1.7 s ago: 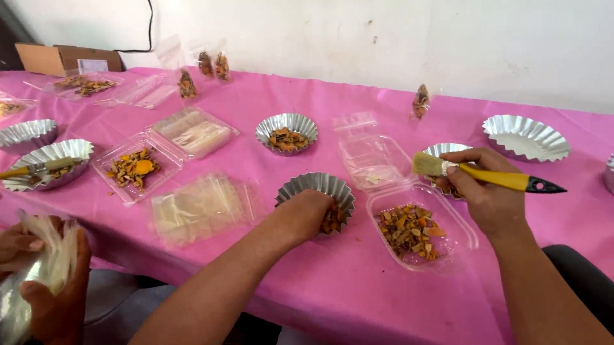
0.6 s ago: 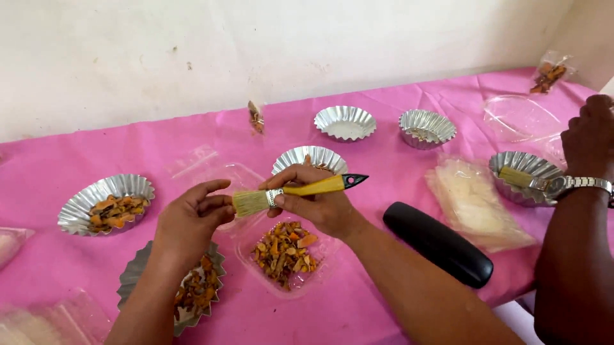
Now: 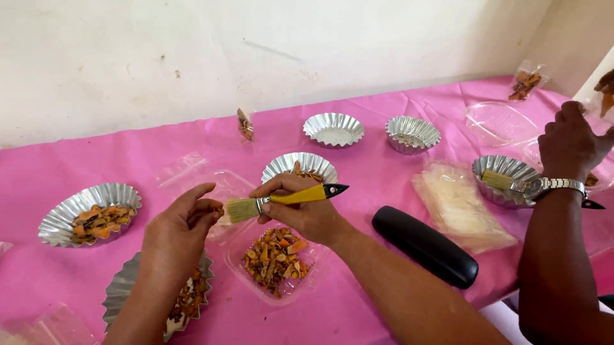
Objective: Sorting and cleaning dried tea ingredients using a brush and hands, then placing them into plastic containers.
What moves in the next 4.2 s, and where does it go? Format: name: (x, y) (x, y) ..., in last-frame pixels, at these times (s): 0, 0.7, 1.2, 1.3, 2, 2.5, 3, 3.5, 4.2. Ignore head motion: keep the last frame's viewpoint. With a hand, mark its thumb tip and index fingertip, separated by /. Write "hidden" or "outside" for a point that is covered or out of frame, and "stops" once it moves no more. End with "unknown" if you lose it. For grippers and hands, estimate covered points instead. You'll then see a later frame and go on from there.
yellow-handled paintbrush: (286, 199) (279, 207) (291, 205) (297, 196) (294, 202) (296, 197) (324, 169) (311, 177) (299, 183)
dried turmeric piece: (221, 210) (217, 208) (225, 210) (226, 209) (233, 211) (239, 215) hidden hidden hidden
left hand: (215, 215)/(214, 185) (221, 213)/(209, 183) (226, 214)/(215, 187) (229, 215)/(218, 189) (232, 216)/(231, 192) (239, 220)/(239, 196) (230, 260)/(264, 206) (186, 301)/(185, 294) (158, 289)/(156, 286)
right hand: (262, 207)/(254, 197) (259, 216)/(251, 208) (265, 211)/(254, 204) (266, 205)/(257, 194) (267, 214)/(256, 207) (272, 209)/(262, 206) (294, 171)/(292, 170) (286, 182)/(284, 177) (278, 186)/(276, 186)

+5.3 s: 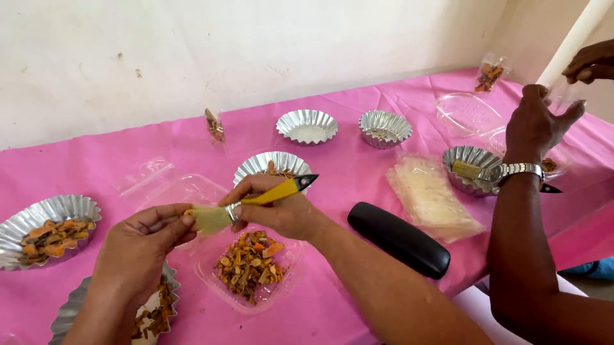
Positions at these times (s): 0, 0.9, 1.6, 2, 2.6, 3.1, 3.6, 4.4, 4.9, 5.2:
yellow-handled paintbrush: (255, 201) (263, 194) (281, 185) (275, 192) (294, 172) (287, 178) (290, 175) (292, 177) (279, 188) (282, 187)
dried turmeric piece: (189, 213) (188, 213) (203, 217) (205, 219) hidden hidden hidden hidden hidden hidden
left hand: (190, 219)/(192, 208) (189, 216)/(190, 206) (203, 224)/(200, 206) (206, 226)/(204, 209) (198, 257)/(234, 223) outside/(120, 343) (117, 309)/(135, 308) (117, 295)/(131, 294) (211, 204)/(210, 198) (212, 204)/(212, 196)
right hand: (236, 209)/(228, 204) (237, 203)/(227, 193) (245, 195)/(236, 181) (242, 202)/(235, 192) (262, 177)/(264, 174) (258, 179)/(260, 177) (258, 177)/(260, 175) (258, 179)/(259, 179) (247, 198)/(241, 191) (252, 195)/(245, 186)

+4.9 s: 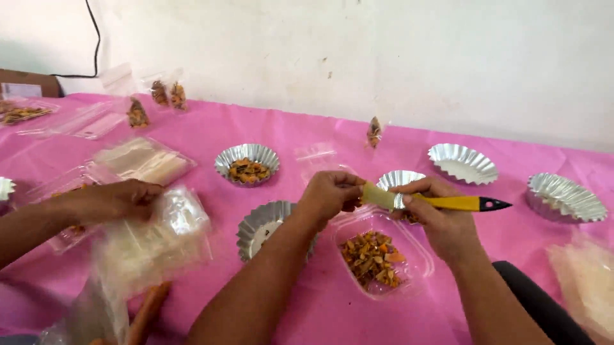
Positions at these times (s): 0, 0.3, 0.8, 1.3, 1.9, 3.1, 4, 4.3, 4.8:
yellow-handled paintbrush: (436, 202) (440, 202) (435, 206) (441, 200) (445, 201) (451, 194) (453, 194) (397, 218) (405, 216)
dried turmeric piece: (363, 192) (365, 194) (363, 195) (366, 199) (366, 204) hidden hidden hidden hidden
left hand: (363, 192)/(362, 187) (364, 192)/(364, 186) (364, 191)/(365, 188) (367, 196)/(369, 192) (367, 197)/(368, 193) (276, 231)/(287, 234) (287, 219)/(299, 220) (311, 208)/(314, 203) (319, 204)/(319, 198)
right hand: (403, 198)/(399, 190) (408, 197)/(404, 188) (408, 206)/(400, 200) (411, 197)/(403, 193) (413, 199)/(408, 196) (422, 184)/(425, 183) (419, 186)/(422, 184) (371, 219)/(364, 204) (372, 214)/(365, 199)

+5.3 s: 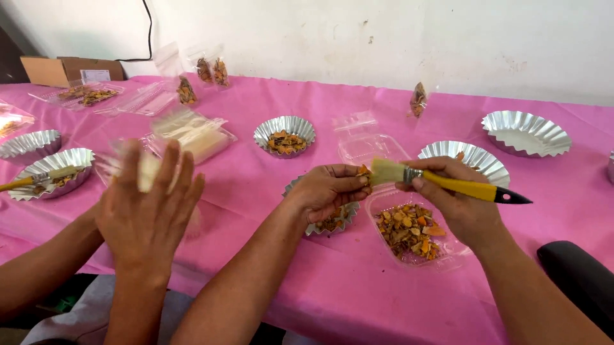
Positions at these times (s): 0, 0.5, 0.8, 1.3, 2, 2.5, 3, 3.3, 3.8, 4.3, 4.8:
yellow-handled paintbrush: (449, 184) (452, 184) (453, 182) (449, 184) (443, 190) (438, 194) (490, 170) (491, 169) (487, 171) (489, 170) (484, 174)
fluted metal tin: (321, 205) (321, 205) (321, 205) (321, 205) (321, 205) (321, 205) (321, 205) (321, 205) (324, 203) (293, 186) (293, 186)
dried turmeric piece: (364, 173) (349, 164) (345, 164) (330, 170) (354, 183) (360, 191) (396, 191) hidden hidden hidden hidden
left hand: (365, 181)/(365, 175) (347, 171)/(349, 165) (342, 173)/(346, 165) (324, 181)/(333, 167) (355, 188)/(356, 186) (361, 198)/(360, 192) (395, 199)/(398, 195) (416, 219)/(402, 229) (356, 227)/(369, 214) (337, 217)/(343, 220) (333, 211)/(344, 214)
right hand: (413, 183)/(406, 165) (418, 182)/(412, 169) (418, 181)/(413, 169) (414, 183)/(408, 173) (405, 188)/(398, 175) (398, 192)/(390, 177) (450, 159)/(450, 154) (454, 156)/(454, 154) (452, 160)/(451, 156) (453, 158)/(452, 155) (449, 163)/(447, 157)

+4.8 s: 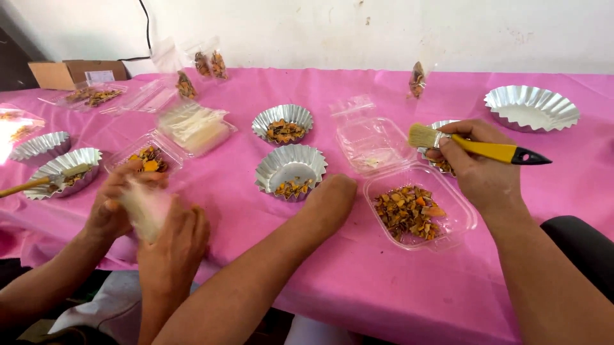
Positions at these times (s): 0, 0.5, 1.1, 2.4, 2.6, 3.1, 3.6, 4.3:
yellow-handled paintbrush: (479, 149) (472, 150) (451, 161) (488, 145) (488, 144) (485, 145) (482, 146) (471, 150)
left hand: (333, 195)/(344, 197) (330, 191)/(342, 196) (360, 170)/(362, 173) (395, 201)/(415, 196) (337, 172)/(361, 165) (294, 193)/(290, 179) (294, 169)/(298, 169) (379, 145)/(380, 138)
right hand: (443, 139)/(441, 133) (438, 142)/(435, 135) (412, 161)/(405, 147) (449, 135)/(450, 134) (450, 134)/(450, 132) (447, 134)/(446, 135) (446, 138)/(444, 135) (423, 143)/(421, 127)

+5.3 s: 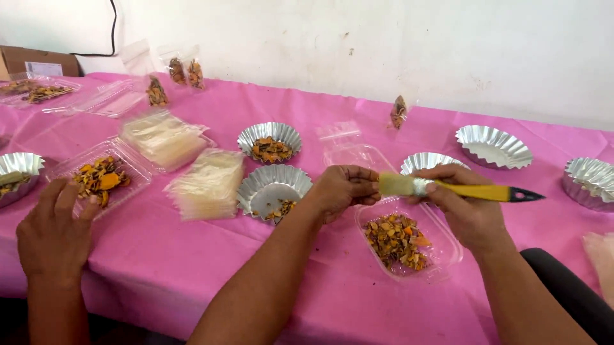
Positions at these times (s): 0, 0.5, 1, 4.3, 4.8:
yellow-handled paintbrush: (460, 191) (451, 198) (480, 186) hidden hidden
dried turmeric piece: (377, 184) (376, 182) (386, 197) (400, 173) (383, 160)
left hand: (377, 187)/(378, 179) (376, 188)/(375, 180) (387, 199)/(390, 194) (397, 176)/(398, 167) (379, 166)/(384, 155)
right hand: (425, 190)/(419, 179) (414, 203)/(407, 195) (444, 182)/(439, 180) unknown

